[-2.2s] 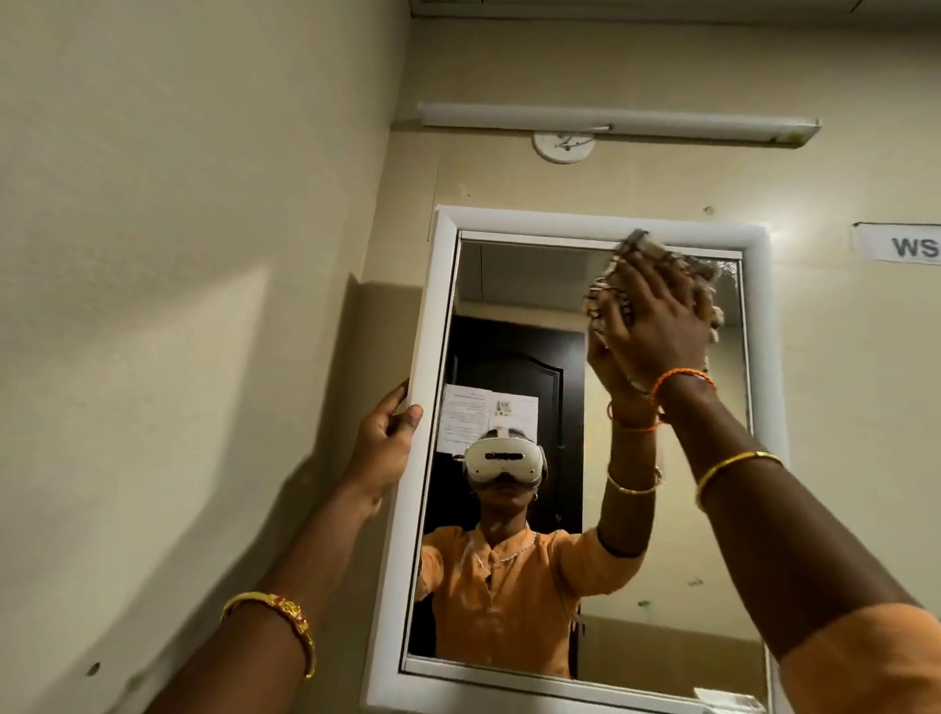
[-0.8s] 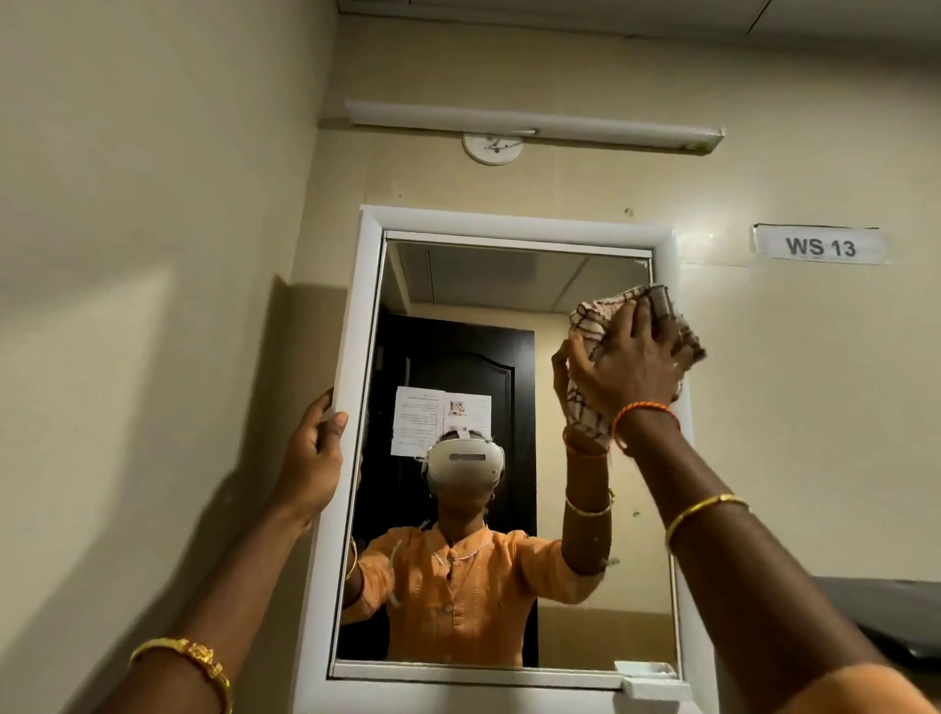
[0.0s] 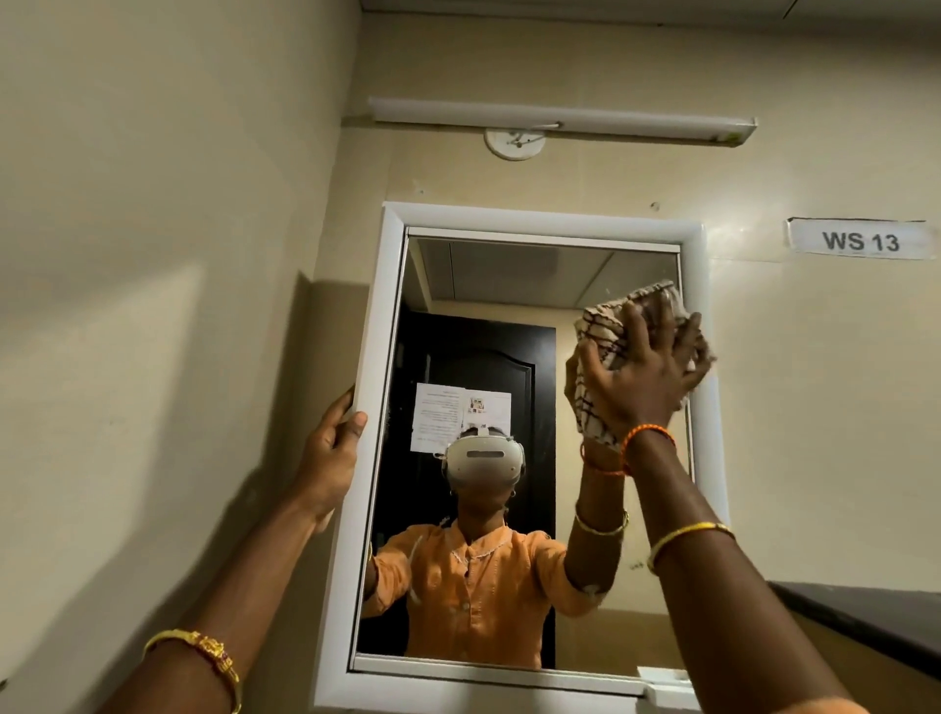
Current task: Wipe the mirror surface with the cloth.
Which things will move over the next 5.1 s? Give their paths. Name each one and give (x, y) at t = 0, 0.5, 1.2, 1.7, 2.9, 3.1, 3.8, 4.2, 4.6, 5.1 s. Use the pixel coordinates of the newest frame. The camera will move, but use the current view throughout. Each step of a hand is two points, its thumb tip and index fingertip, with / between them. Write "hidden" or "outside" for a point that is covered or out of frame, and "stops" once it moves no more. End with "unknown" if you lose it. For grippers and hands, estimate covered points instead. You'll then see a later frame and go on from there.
checkered cloth: (635, 346) (609, 342) (413, 338) (394, 435) (558, 378) (615, 396) (640, 365) (659, 528) (652, 456) (598, 424)
left hand: (363, 410)/(359, 383) (361, 415)/(360, 389) (355, 416)/(360, 393) (328, 430)/(368, 425) (347, 448)/(355, 428) (350, 440)/(358, 420) (364, 452)/(368, 431) (363, 451)/(363, 428) (364, 454)/(363, 427) (363, 459)/(367, 431)
right hand: (585, 344)/(619, 312) (570, 350)/(589, 307) (374, 367)/(378, 316) (373, 492)/(362, 425) (521, 394)/(546, 340) (581, 394)/(616, 349) (613, 349)/(640, 317) (629, 520)/(664, 479) (611, 450)/(647, 409) (562, 436)/(589, 385)

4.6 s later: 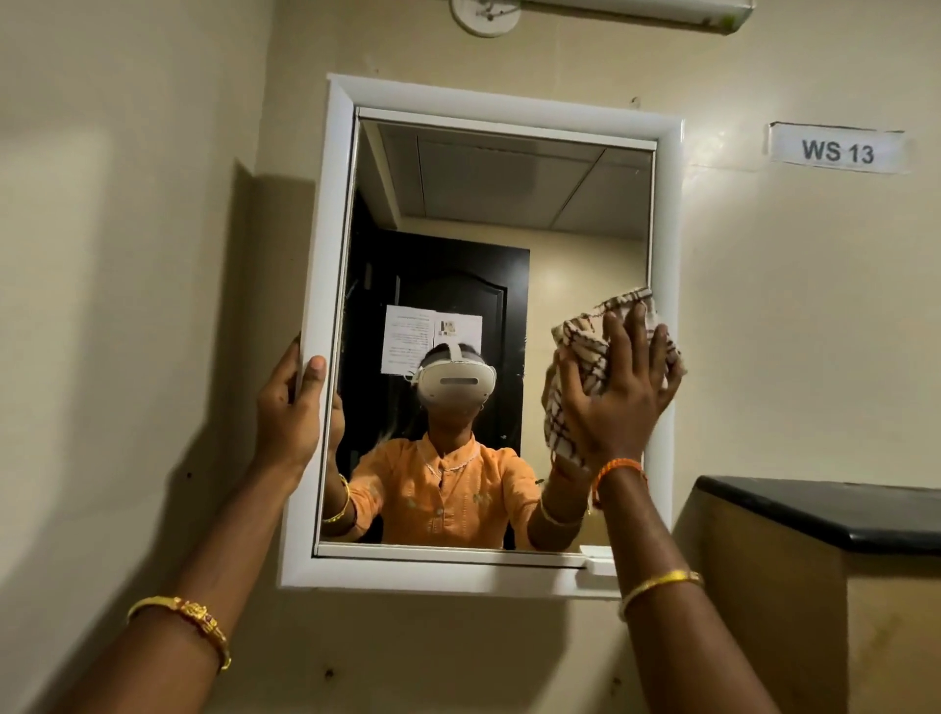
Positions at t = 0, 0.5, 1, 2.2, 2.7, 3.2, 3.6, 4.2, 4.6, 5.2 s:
checkered cloth: (607, 361) (557, 330) (566, 336) (335, 413) (341, 428) (512, 381) (532, 399) (614, 403) (636, 482) (580, 473)
left hand: (318, 359)/(317, 333) (317, 364)/(320, 337) (325, 357)/(315, 336) (259, 357)/(316, 349) (270, 356)/(324, 358) (323, 368)/(321, 363) (303, 420)/(309, 409) (296, 423)/(319, 425) (302, 425)/(324, 430) (302, 425)/(323, 423)
right hand: (568, 355)/(606, 316) (521, 341)/(551, 291) (537, 343)/(568, 296) (308, 464)/(304, 400) (309, 472)/(309, 411) (472, 407)/(494, 352) (470, 393)/(518, 355) (568, 437)/(582, 377) (608, 516)/(624, 454) (551, 504)/(556, 519)

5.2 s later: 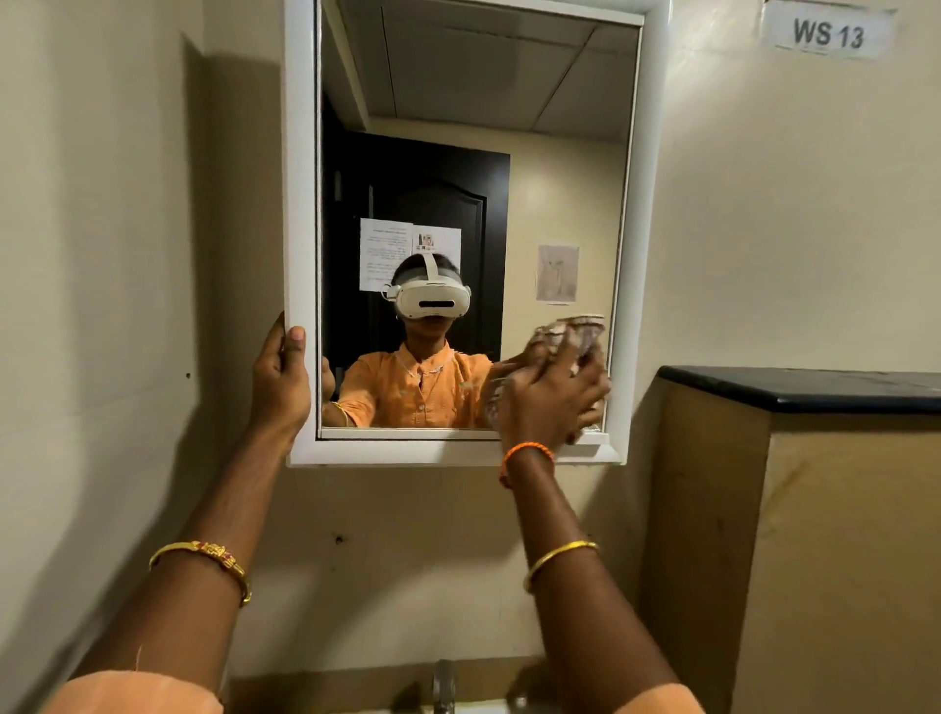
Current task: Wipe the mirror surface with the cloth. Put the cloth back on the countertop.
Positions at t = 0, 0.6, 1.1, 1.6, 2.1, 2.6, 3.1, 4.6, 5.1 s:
checkered cloth: (556, 361) (439, 368) (521, 361) (349, 370) (488, 422) (345, 415) (525, 430) (455, 381) (324, 446)
left hand: (295, 322)/(316, 319) (301, 326)/(306, 315) (305, 328)/(306, 327) (247, 327)/(311, 328) (306, 359)/(308, 327) (302, 365)/(299, 341) (300, 369)/(294, 340) (301, 369)/(291, 343) (290, 412)/(280, 390)
right hand: (530, 388)/(534, 402) (401, 389)/(429, 351) (499, 351)/(533, 313) (314, 411)/(306, 357) (465, 458)/(457, 414) (303, 462)/(311, 388) (504, 444)/(524, 397) (439, 380)/(482, 352) (341, 409)/(341, 389)

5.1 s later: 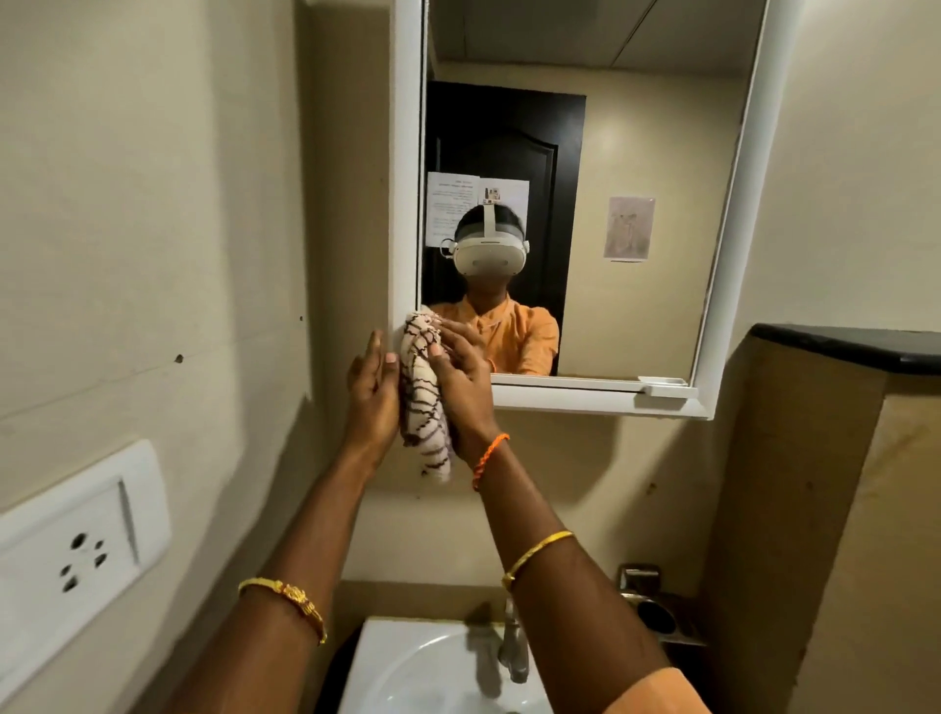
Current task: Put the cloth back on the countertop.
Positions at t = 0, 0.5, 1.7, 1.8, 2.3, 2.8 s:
checkered cloth: (423, 386) (442, 481) (725, 402) (793, 373) (889, 332) (877, 330)
left hand: (393, 354)/(380, 334) (420, 456)/(440, 460) (711, 394)/(703, 385) (780, 359)/(742, 353) (868, 305)/(794, 282) (868, 301)/(840, 317)
right hand: (440, 352)/(438, 334) (454, 448)/(440, 436) (763, 395)/(754, 388) (829, 356)/(846, 347) (915, 311)/(931, 310) (911, 320)/(912, 329)

